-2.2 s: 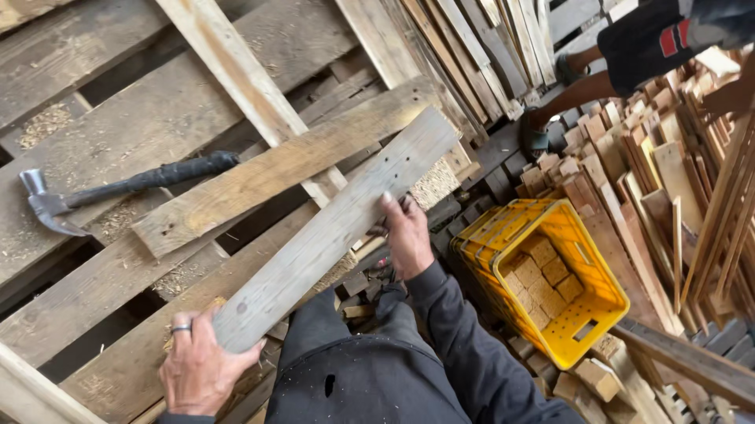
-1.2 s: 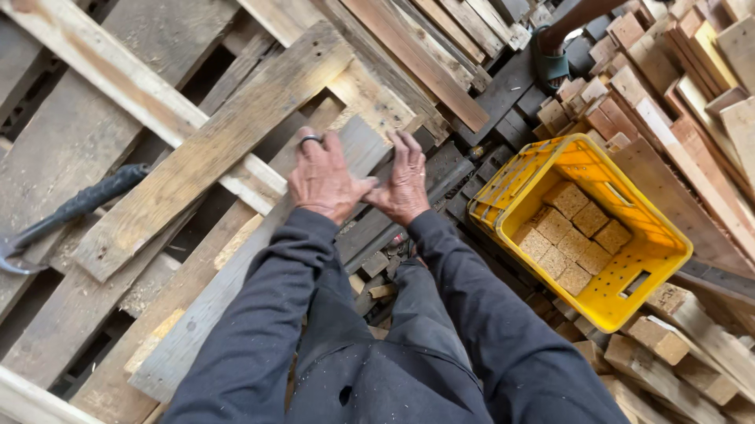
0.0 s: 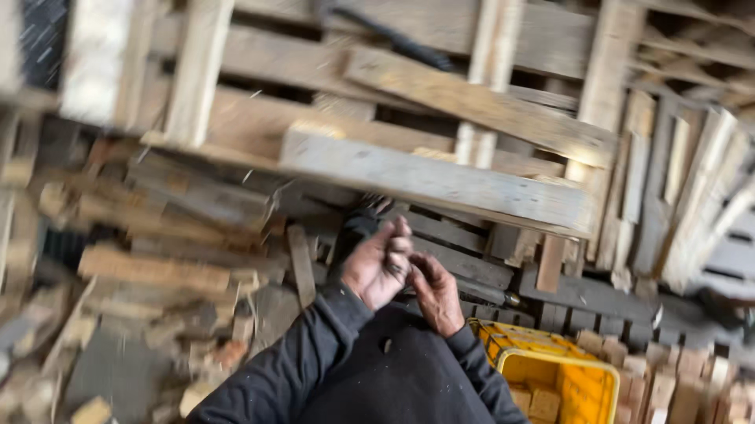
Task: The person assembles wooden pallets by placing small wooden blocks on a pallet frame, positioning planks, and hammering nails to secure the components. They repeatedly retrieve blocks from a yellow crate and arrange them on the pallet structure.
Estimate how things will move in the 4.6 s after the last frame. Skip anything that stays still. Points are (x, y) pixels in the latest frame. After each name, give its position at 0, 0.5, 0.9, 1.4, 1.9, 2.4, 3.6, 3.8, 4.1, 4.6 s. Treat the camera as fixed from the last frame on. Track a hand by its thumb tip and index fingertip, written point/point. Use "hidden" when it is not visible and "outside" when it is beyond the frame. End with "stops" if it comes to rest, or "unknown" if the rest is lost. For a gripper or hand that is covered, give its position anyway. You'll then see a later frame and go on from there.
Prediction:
handful of nails: hidden hidden hidden (52, 82) (35, 53) (53, 15) (69, 17) (72, 13) (117, 13) (354, 69)
left hand: (390, 225)/(402, 224) (291, 175)/(294, 187) (55, 62)/(52, 56) (27, 79)/(35, 71) outside/(0, 30) outside (54, 10)/(75, 12) outside outside (360, 57)/(361, 73)
right hand: (412, 270)/(409, 256) (334, 202)/(326, 181) (83, 49)/(61, 38) (88, 68)/(74, 66) (77, 23)/(76, 21) (39, 3)/outside (52, 3)/(63, 5) outside outside (373, 49)/(374, 65)

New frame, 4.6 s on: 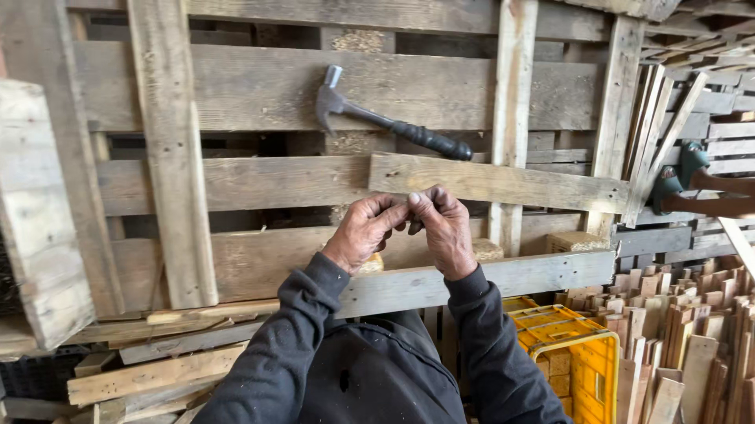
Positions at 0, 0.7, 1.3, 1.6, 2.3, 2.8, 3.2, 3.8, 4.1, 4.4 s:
claw hammer with black grip: (393, 125) (393, 111) (498, 362) (524, 407) (549, 343) (589, 350) (586, 344) (589, 353) outside (596, 338)
handful of nails: (395, 218) (447, 251) (442, 272) (460, 269) (565, 274) (566, 277) (560, 240) (565, 242) (564, 245) (565, 238)
left hand: (401, 206)/(403, 218) (461, 258)/(455, 250) (452, 274)/(449, 269) (476, 274)/(471, 267) (571, 282)/(572, 277) (575, 284)/(574, 278) (566, 244)/(563, 241) (573, 242)/(578, 236) (569, 243)/(581, 226) (575, 238)/(574, 232)
right hand: (413, 194)/(415, 207) (406, 131)/(416, 111) (461, 383)/(466, 382) (488, 415)/(492, 413) (526, 362)/(518, 365) (561, 371)/(549, 373) (567, 363)/(559, 371) (590, 370)/(577, 375) outside (568, 363)/(554, 369)

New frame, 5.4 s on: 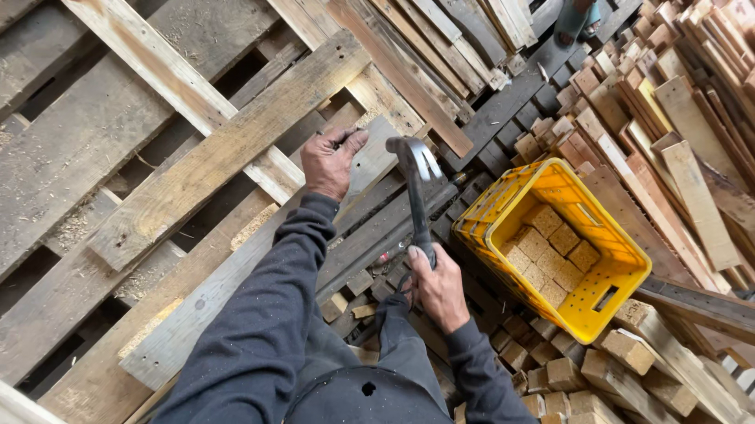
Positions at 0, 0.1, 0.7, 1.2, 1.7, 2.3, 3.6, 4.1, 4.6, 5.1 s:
claw hammer with black grip: (419, 210) (424, 214) (420, 193) (415, 183) (415, 196) (446, 177) (338, 311) (310, 293) (311, 297) (334, 314)
handful of nails: (341, 140) (344, 139) (360, 146) (310, 123) (300, 119) (306, 119) hidden hidden hidden (250, 227)
left hand: (365, 134)/(359, 130) (366, 138)/(360, 133) (375, 144)/(371, 138) (313, 117)/(315, 116) (301, 112)/(302, 117) (304, 110)/(305, 110) (287, 257)/(237, 211) (297, 258)/(245, 214) (297, 258)/(243, 220) (264, 230)/(253, 223)
right hand: (412, 253)/(414, 265) (412, 256)/(414, 266) (411, 242)/(414, 250) (423, 214)/(428, 224) (423, 214)/(426, 229) (441, 228)/(442, 238) (371, 344)/(375, 324) (327, 317)/(336, 295) (327, 320)/(336, 299) (376, 346)/(379, 324)

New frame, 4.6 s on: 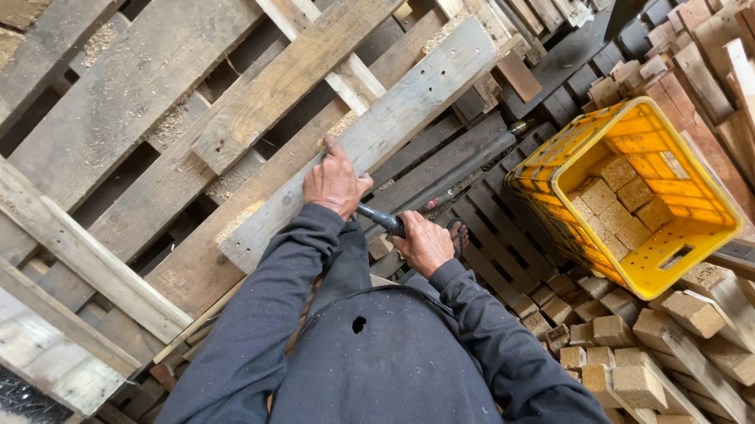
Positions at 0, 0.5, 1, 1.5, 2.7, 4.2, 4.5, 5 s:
claw hammer with black grip: (377, 217) (399, 235) (436, 170) (422, 179) (432, 175) (426, 150) (731, 153) (478, 132)
handful of nails: hidden (328, 141) (341, 175) (346, 174) (359, 137) (319, 118) (316, 116) (311, 121)
left hand: (368, 177)/(320, 134) (342, 143)/(329, 137) (326, 150)/(335, 142) (347, 153)/(338, 152) (374, 132)/(369, 126) (321, 107)/(324, 110) (315, 105)/(320, 106) (312, 110)/(314, 104)
right hand: (392, 240)/(402, 221) (438, 268)/(442, 249) (440, 220)/(441, 224) (424, 220)/(429, 227) (433, 214)/(438, 225) (443, 188)/(453, 202) (546, 163)/(487, 158) (447, 192)/(451, 192)

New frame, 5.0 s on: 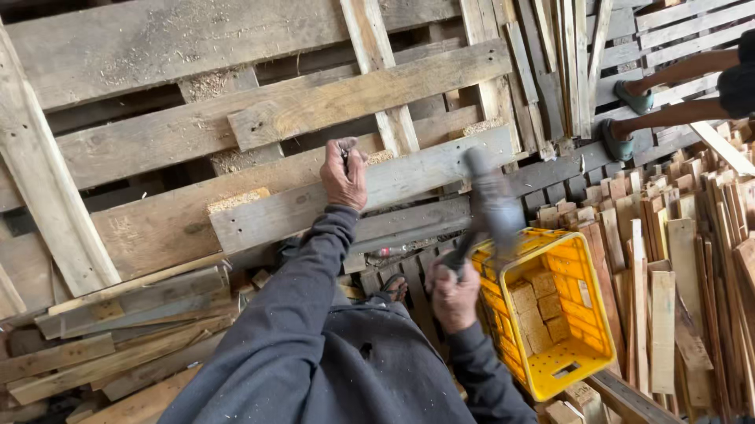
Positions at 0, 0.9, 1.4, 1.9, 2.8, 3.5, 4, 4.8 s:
claw hammer with black grip: (478, 224) (410, 232) (400, 238) (411, 243) (498, 254) (569, 341) (566, 321) (417, 212)
handful of nails: (346, 154) (338, 194) (337, 205) (342, 197) (350, 187) (327, 148) (327, 147) (297, 131)
left hand: (352, 146)/(354, 142) (339, 170)/(344, 172) (344, 180)/(338, 182) (349, 187)/(353, 186) (363, 180)/(363, 160) (336, 145)/(329, 136) (334, 143)/(330, 135) (301, 129)/(306, 126)
right hand: (438, 261)/(437, 262) (401, 268)/(393, 283) (395, 274)/(389, 287) (402, 281)/(397, 295) (456, 318)/(440, 299) (464, 298)/(445, 269) (458, 267)/(454, 271) (419, 257)/(419, 269)

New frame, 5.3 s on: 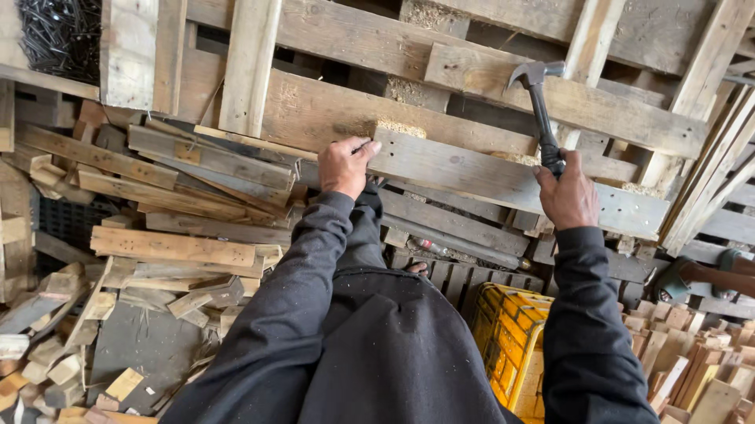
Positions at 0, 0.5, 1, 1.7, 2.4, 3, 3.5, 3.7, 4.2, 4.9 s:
claw hammer with black grip: (543, 124) (540, 141) (540, 141) (540, 141) (552, 132) (551, 150) (450, 212) (449, 212) (449, 209) (474, 203)
handful of nails: (360, 147) (361, 147) hidden hidden (362, 204) (387, 212) (394, 196) (385, 183) (393, 139) (405, 150)
left hand: (378, 143)/(368, 141) (381, 146)/(370, 140) (379, 187)/(379, 114) (377, 169)/(360, 125) (357, 187)/(363, 184) (383, 193)/(386, 192) (393, 178)/(394, 178) (391, 159)/(393, 163) (408, 144)/(408, 142) (414, 148)/(419, 133)
right hand: (540, 169)/(564, 151) (402, 197)/(427, 165) (388, 178)/(401, 140) (391, 195)/(421, 152) (548, 164)/(568, 158) (523, 207)/(523, 212) (444, 256)/(446, 257) (439, 254)/(444, 258) (441, 253)/(445, 256) (461, 253)/(459, 259)

